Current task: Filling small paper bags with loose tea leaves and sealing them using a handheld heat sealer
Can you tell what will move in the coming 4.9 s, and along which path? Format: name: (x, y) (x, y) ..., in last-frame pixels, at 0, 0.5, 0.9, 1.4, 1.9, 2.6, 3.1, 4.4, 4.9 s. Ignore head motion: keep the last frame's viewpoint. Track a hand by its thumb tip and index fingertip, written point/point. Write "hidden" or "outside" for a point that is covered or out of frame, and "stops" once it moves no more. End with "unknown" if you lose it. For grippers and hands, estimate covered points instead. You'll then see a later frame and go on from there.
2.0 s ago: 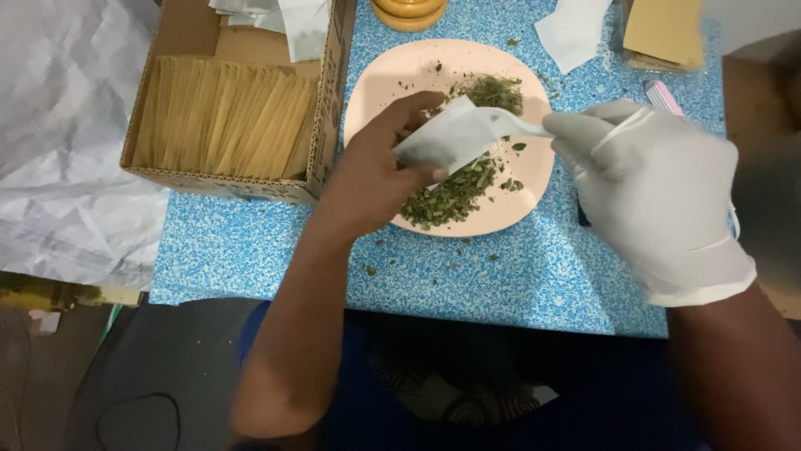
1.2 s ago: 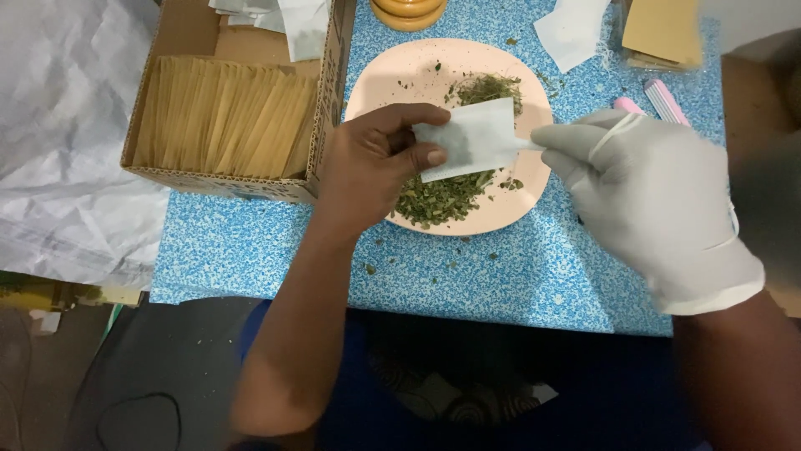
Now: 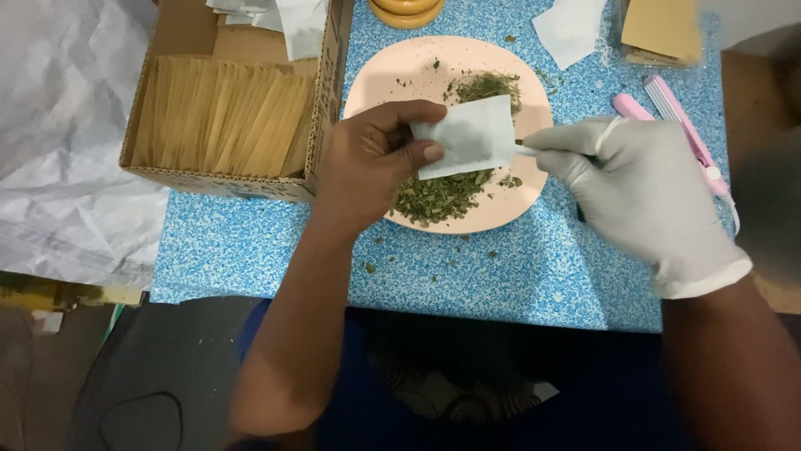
white paper tea bag: (466, 137) (449, 122) (418, 85) (425, 95) (444, 112) (447, 130) (451, 124) (630, 158) (611, 158)
white plastic spoon: (522, 149) (534, 126) (549, 104) (475, 158) (482, 161) stops
left hand: (440, 148)/(441, 115) (423, 139)/(419, 107) (409, 123)/(387, 69) (417, 121)/(413, 91) (435, 122)/(435, 109) (426, 119)/(436, 116) (431, 120)/(443, 97) (469, 152)/(468, 125) (463, 149)/(464, 124)
right hand: (538, 153)/(528, 145) (578, 141)/(562, 126) (588, 122)/(573, 112) (492, 155)/(493, 142) (486, 96)/(480, 49) (479, 122)/(475, 72) (467, 118)/(464, 78) (665, 150)/(671, 98) (648, 152)/(640, 98)

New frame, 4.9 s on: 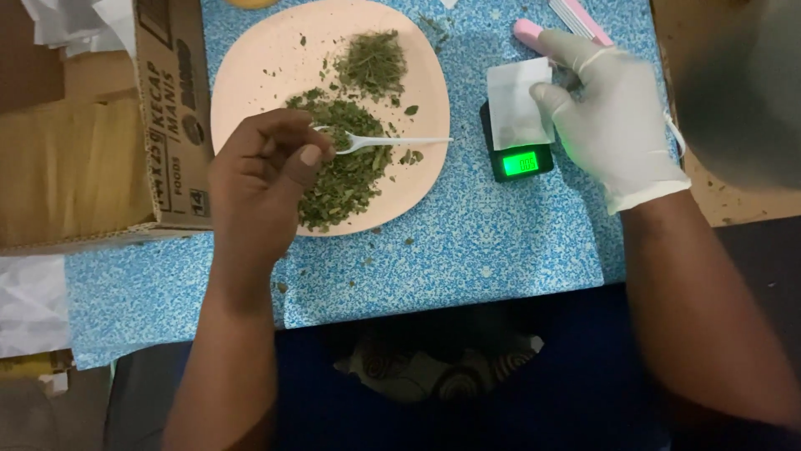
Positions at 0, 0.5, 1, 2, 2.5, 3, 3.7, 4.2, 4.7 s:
white paper tea bag: (519, 104) (518, 108) (518, 108) (518, 108) (517, 109) (520, 107) (329, 144) (282, 130) (281, 130)
left hand: (311, 151)/(305, 120) (305, 147)/(296, 118) (304, 147)/(297, 122) (306, 147)/(300, 125) (306, 152)/(298, 124) (319, 153)/(311, 125) (328, 156)/(327, 136) (281, 140)/(269, 111) (282, 139)/(271, 112)
right hand: (551, 90)/(525, 28) (617, 54)/(613, 25) (642, 55)/(640, 32) (642, 57)/(639, 34) (541, 75)/(524, 28) (552, 51)/(522, 27) (506, 86)/(468, 81) (569, 135)/(522, 129) (581, 147)/(518, 128)

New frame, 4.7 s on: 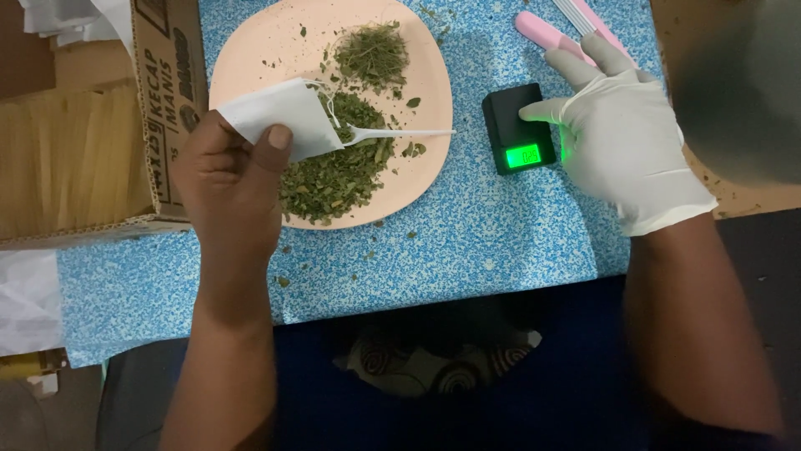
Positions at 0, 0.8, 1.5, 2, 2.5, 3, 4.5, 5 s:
white paper tea bag: (283, 121) (289, 123) (286, 122) (290, 123) (300, 127) (341, 142) (527, 104) (520, 110)
left hand: (284, 130)/(273, 103) (288, 132)/(279, 107) (287, 133)/(276, 105) (290, 133)/(281, 110) (298, 135)/(293, 136) (341, 152)/(332, 123) (350, 161)/(346, 139) (339, 154)/(336, 136)
right hand: (583, 141)/(520, 122) (571, 117)/(524, 115) (563, 139)/(552, 89) (556, 147)/(548, 93) (579, 97)/(561, 59) (487, 138)/(478, 86) (554, 94)/(557, 35) (593, 75)/(594, 35)

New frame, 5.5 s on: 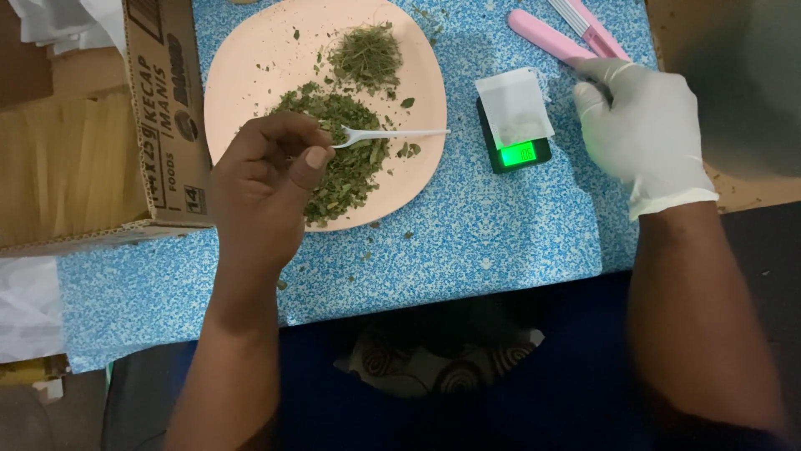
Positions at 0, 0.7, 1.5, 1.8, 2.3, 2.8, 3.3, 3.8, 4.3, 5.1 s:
white paper tea bag: (514, 108) (514, 108) (514, 108) (512, 110) (512, 114) (383, 152) (264, 126) (239, 132) (241, 129) (249, 132)
white plastic spoon: (379, 134) (379, 134) (379, 134) (379, 134) (379, 134) (379, 134) (379, 134) (382, 130) (384, 117) (396, 115)
left hand: (320, 154)/(312, 128) (321, 154)/(314, 130) (327, 156)/(323, 140) (326, 155)/(322, 142) (321, 154)/(319, 138) (355, 170)/(336, 118) (233, 124)/(216, 116) (187, 122)/(189, 106) (190, 125)/(189, 104) (203, 127)/(198, 109)
right hand: (586, 86)/(574, 64) (581, 87)/(576, 65) (579, 62)/(568, 45) (536, 67)/(524, 72) (539, 59)/(511, 28) (409, 108)/(393, 52) (361, 121)/(353, 85) (398, 135)/(404, 134) (398, 123)/(406, 121) (412, 127)/(411, 114)

